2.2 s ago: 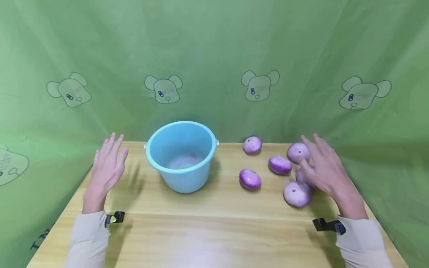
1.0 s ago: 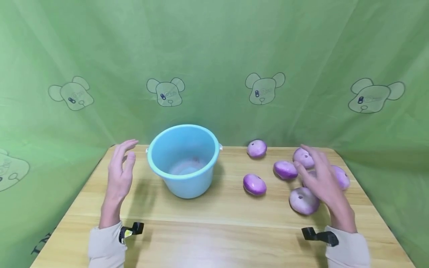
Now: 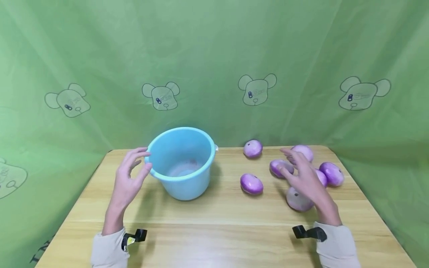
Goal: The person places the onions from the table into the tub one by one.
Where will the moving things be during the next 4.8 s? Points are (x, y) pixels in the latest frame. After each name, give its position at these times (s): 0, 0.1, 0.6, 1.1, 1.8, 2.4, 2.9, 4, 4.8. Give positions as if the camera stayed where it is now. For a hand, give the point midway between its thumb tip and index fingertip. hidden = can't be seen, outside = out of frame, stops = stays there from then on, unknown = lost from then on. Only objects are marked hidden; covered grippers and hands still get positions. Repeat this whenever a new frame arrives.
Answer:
left hand: (163, 159) (165, 161) (170, 166) (172, 173) (172, 177) (171, 175) stops
right hand: (289, 156) (287, 158) (282, 160) (276, 163) (263, 169) (257, 176) (256, 179) stops

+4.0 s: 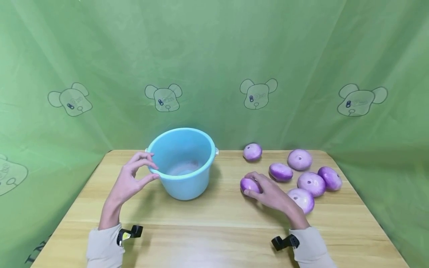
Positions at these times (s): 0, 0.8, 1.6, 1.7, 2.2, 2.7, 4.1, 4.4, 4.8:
purple onion: (251, 187) (251, 187) (251, 187) (252, 186) (253, 179) (253, 172) (257, 166) stops
right hand: (255, 183) (254, 182) (254, 182) (255, 181) (255, 177) (255, 170) (258, 162) (259, 161) (260, 158)

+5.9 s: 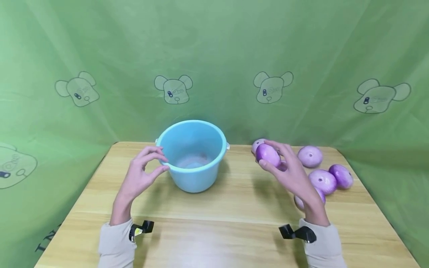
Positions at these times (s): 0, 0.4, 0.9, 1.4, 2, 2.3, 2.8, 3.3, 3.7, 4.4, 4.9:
purple onion: (267, 156) (266, 155) (266, 156) (265, 155) (262, 155) (256, 155) (250, 152) (245, 150) (239, 147) (230, 147) (226, 147)
right hand: (273, 151) (271, 152) (272, 153) (269, 152) (266, 152) (260, 153) (254, 151) (249, 148) (243, 146) (235, 146) (230, 146)

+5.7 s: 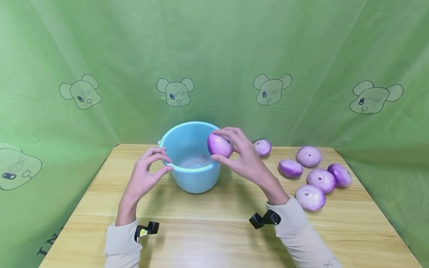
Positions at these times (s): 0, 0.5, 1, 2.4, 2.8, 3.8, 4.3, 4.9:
purple onion: (220, 146) (217, 147) (212, 147) (204, 151) (201, 168) stops
right hand: (224, 145) (220, 146) (215, 147) (209, 152) (211, 153) (221, 156) (239, 161) (255, 166)

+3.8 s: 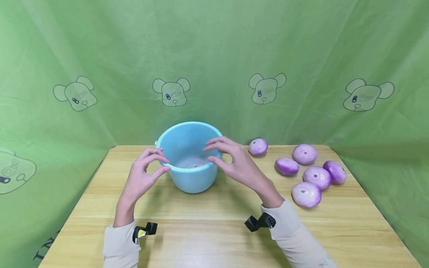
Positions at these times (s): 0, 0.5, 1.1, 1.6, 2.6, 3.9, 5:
right hand: (217, 155) (235, 159) (251, 164) (262, 166) (283, 164) (295, 176) (304, 190)

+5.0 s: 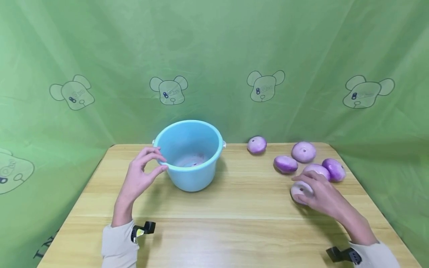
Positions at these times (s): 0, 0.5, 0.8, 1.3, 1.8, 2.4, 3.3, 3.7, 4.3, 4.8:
pale purple onion: (304, 192) (304, 194) (304, 195) (304, 198) (304, 195) (300, 187) (291, 179) (286, 177) (279, 172) (276, 172)
right hand: (302, 188) (304, 193) (305, 195) (305, 196) (305, 193) (301, 186) (292, 177) (287, 175) (282, 171) (278, 171)

